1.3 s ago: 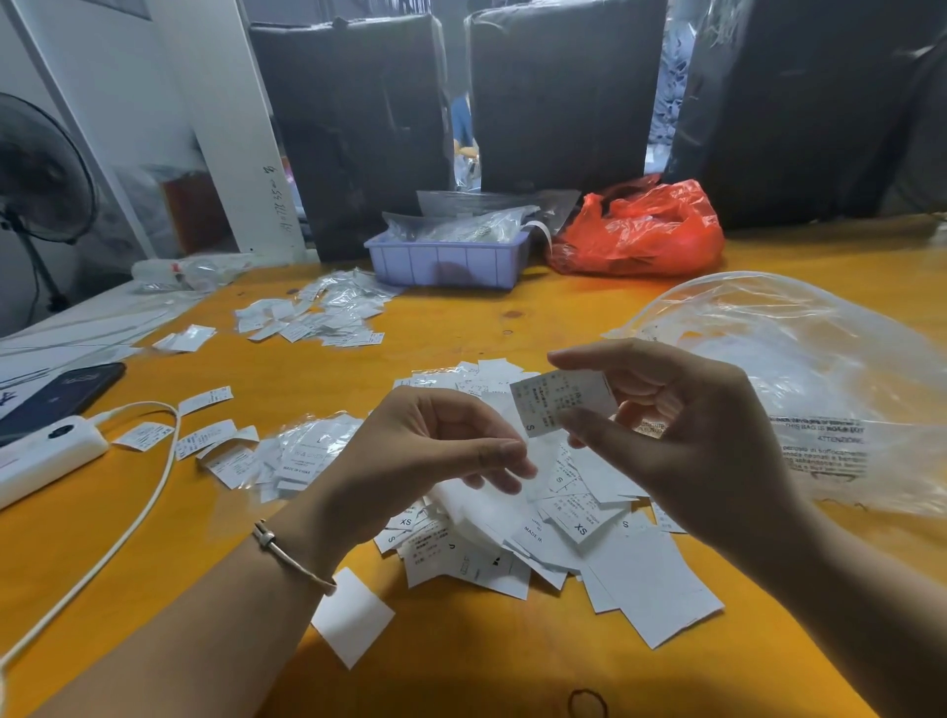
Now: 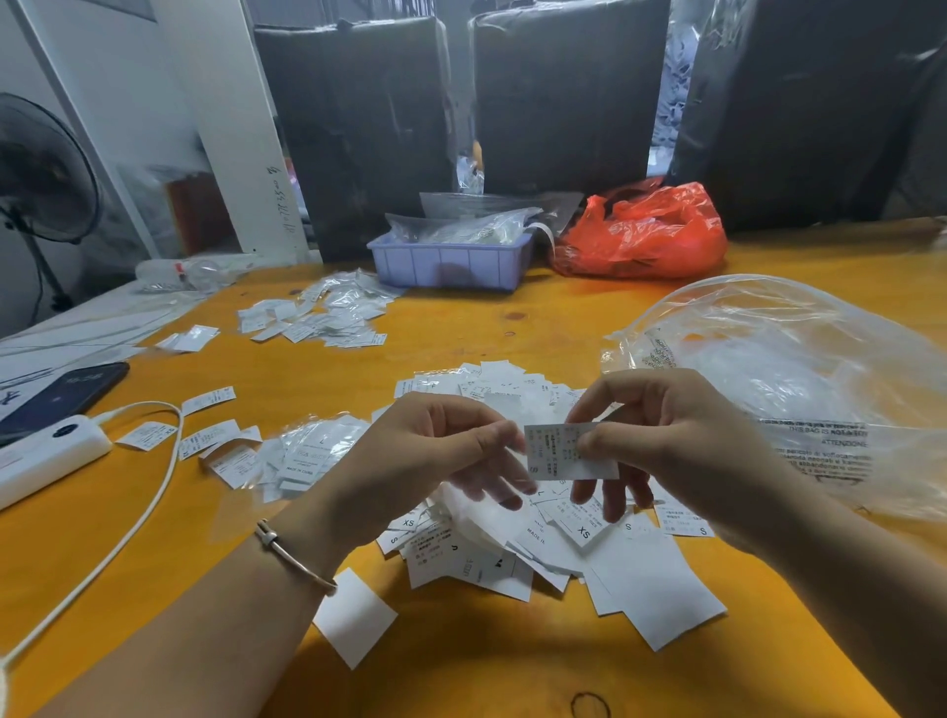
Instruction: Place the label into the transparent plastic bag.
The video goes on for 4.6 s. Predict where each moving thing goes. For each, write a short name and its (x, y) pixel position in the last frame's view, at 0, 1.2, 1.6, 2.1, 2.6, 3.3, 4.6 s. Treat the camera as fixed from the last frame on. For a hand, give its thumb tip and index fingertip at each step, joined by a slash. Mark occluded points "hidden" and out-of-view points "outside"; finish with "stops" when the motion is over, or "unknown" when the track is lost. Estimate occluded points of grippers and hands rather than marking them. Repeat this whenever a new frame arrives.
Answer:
white printed label: (571, 452) (536, 460) (514, 486) (529, 449) (539, 470) (532, 449) (353, 424)
small transparent plastic bag: (511, 469) (519, 488) (513, 486) (529, 449) (539, 464) (532, 445) (352, 421)
left hand: (519, 420)/(533, 452) (535, 458)/(533, 469) (531, 441)/(532, 451) (519, 428)/(531, 398) (525, 434)/(528, 427) (527, 424)/(511, 425) (335, 389)/(342, 391)
right hand: (581, 439)/(569, 439) (549, 443)/(549, 423) (537, 461)/(526, 429) (561, 427)/(559, 406) (560, 425)/(555, 412) (533, 444)/(536, 430) (544, 454)/(545, 459)

